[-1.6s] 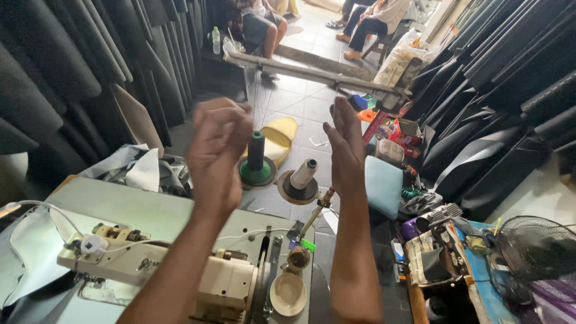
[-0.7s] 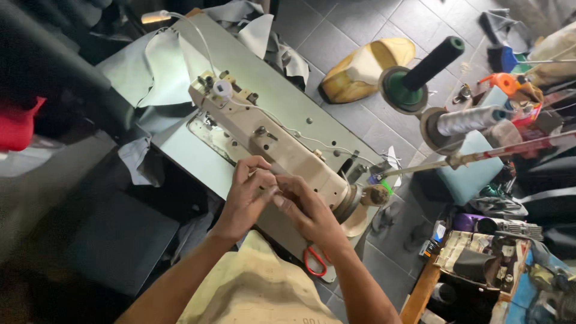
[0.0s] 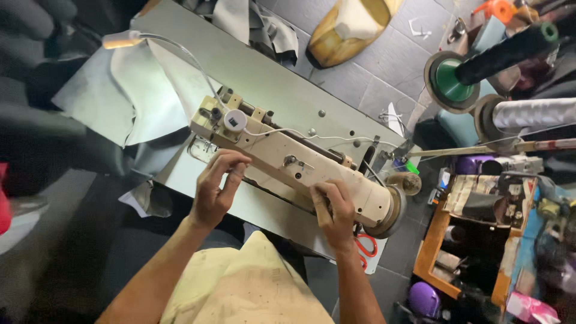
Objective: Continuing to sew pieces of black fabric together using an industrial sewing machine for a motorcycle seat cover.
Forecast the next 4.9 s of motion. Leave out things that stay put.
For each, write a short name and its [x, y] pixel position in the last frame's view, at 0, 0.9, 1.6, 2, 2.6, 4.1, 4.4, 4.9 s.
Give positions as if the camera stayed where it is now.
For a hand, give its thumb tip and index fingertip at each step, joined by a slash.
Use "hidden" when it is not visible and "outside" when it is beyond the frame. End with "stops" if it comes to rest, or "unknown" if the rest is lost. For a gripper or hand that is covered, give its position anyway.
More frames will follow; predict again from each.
white sewing thread: [281, 176] [284, 191] [294, 171] [295, 168] [297, 172] [300, 212] [288, 227] [285, 232]
left hand: [246, 169]/[252, 164] [213, 225]/[214, 223] [279, 164]/[285, 164] [284, 159]/[291, 159] [284, 160]/[291, 158] [255, 192]/[266, 194] [254, 250]/[275, 247] [269, 262]/[268, 263]
right hand: [315, 192]/[314, 191] [306, 183]/[304, 180] [304, 178]/[302, 177] [300, 178]/[299, 176] [300, 181]/[299, 179] [285, 210]/[283, 207] [272, 253]/[267, 249] [296, 276]/[298, 265]

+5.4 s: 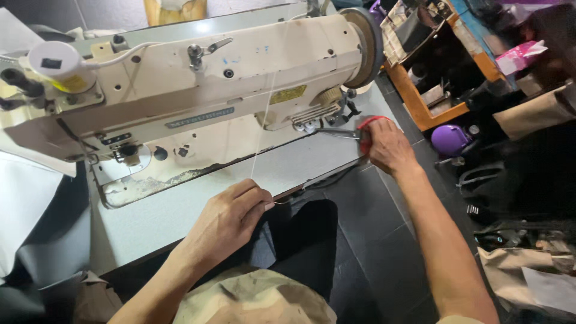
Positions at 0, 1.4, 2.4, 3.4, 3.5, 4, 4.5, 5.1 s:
red-handled scissors: [360, 135] [264, 258] [370, 127] stops
white sewing thread: [254, 169] [229, 201] [231, 165] [226, 62] [223, 67] [216, 54] [207, 62] [208, 61]
left hand: [270, 207]/[272, 207] [223, 211]/[226, 211] [222, 172]/[234, 169] [143, 130]/[138, 98] [142, 121]/[140, 92] [143, 88]/[146, 64] [131, 62]/[135, 38] [133, 66]/[143, 42]
right hand: [370, 148]/[368, 135] [256, 265]/[265, 282] [330, 138]/[320, 137] [233, 71]/[235, 71] [230, 74]/[233, 74] [225, 69]/[224, 65] [219, 71]/[217, 66] [218, 75]/[215, 65]

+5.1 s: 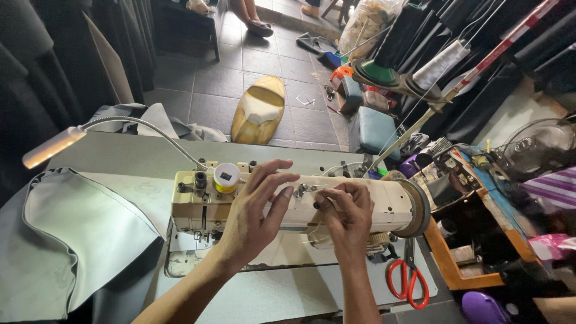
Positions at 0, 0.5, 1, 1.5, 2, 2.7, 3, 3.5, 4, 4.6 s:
white sewing thread: [316, 193] [325, 195] [326, 192] [332, 222] [328, 227] [321, 204] [319, 197] stops
left hand: [289, 194]/[301, 183] [310, 182]/[313, 161] [310, 182]/[311, 162] [328, 228]/[330, 213] [323, 217]/[320, 215] [318, 203]/[320, 197] [304, 191]/[308, 184] stops
right hand: [319, 204]/[320, 198] [325, 201]/[328, 200] [331, 197]/[327, 198] [336, 220]/[332, 222] [339, 223]/[337, 217] [326, 214]/[329, 215] [321, 206]/[324, 206] stops

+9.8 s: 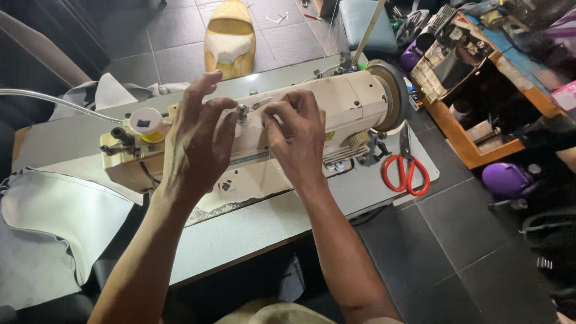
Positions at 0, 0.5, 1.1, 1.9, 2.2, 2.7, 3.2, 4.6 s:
white sewing thread: [261, 112] [258, 111] [254, 112] [249, 112] [244, 112] [256, 106] [264, 103] [235, 104]
left hand: [231, 118]/[234, 112] [232, 118]/[236, 112] [231, 119]/[233, 112] [233, 121]/[234, 112] [234, 121]/[235, 112] [253, 109]/[251, 108] [261, 119]/[258, 110] [215, 76]/[220, 76]
right hand: [266, 122]/[265, 120] [263, 119]/[262, 119] [260, 120]/[260, 118] [255, 121]/[257, 118] [254, 120]/[257, 119] [259, 119]/[263, 119] [262, 121]/[261, 118] [251, 121]/[242, 111]

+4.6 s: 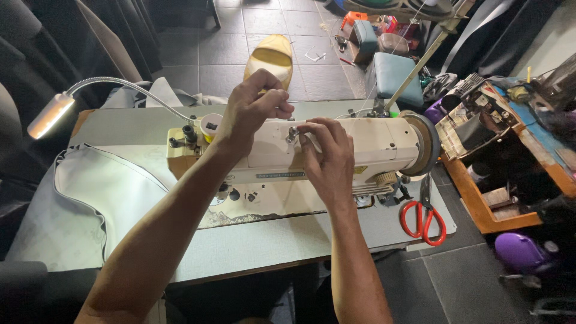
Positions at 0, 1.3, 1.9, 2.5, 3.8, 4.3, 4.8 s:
white sewing thread: [293, 124] [293, 144] [282, 139] [284, 137] [277, 152] [267, 185] [265, 199]
left hand: [285, 99]/[286, 100] [281, 153]/[281, 155] [277, 147]/[280, 142] [280, 149]/[281, 144] [275, 183]/[276, 192] [222, 316]/[222, 319] [181, 286]/[177, 293]
right hand: [303, 141]/[298, 132] [299, 161]/[291, 141] [302, 135]/[304, 135] [303, 136]/[304, 136] [309, 131]/[303, 122] [230, 249]/[223, 242] [216, 306]/[203, 292]

